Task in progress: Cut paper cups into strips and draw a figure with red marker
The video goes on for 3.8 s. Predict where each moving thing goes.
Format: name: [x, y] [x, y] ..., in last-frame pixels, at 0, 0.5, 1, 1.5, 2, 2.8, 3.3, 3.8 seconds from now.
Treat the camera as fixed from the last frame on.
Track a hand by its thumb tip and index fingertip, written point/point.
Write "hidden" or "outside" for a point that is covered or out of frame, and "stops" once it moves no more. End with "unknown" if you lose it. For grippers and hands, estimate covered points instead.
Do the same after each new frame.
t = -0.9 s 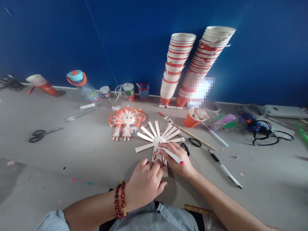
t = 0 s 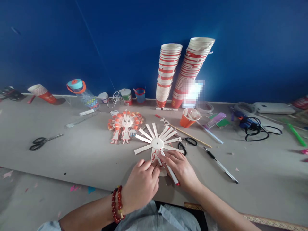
white marker with red end: [171, 172] [170, 172] [172, 174] [174, 170] [179, 168] [168, 166] [167, 168] [166, 168]
left hand: [158, 178]/[160, 172] [160, 180]/[160, 172] [156, 176]/[158, 173] [146, 155]/[156, 158] [148, 154]/[156, 158] [146, 153]/[156, 157] stops
right hand: [165, 165]/[157, 156] [164, 166]/[156, 157] [164, 166]/[157, 159] [166, 162]/[160, 156] [167, 164]/[164, 163] [160, 163]/[158, 164] [159, 163]/[157, 166] [158, 165]/[156, 167]

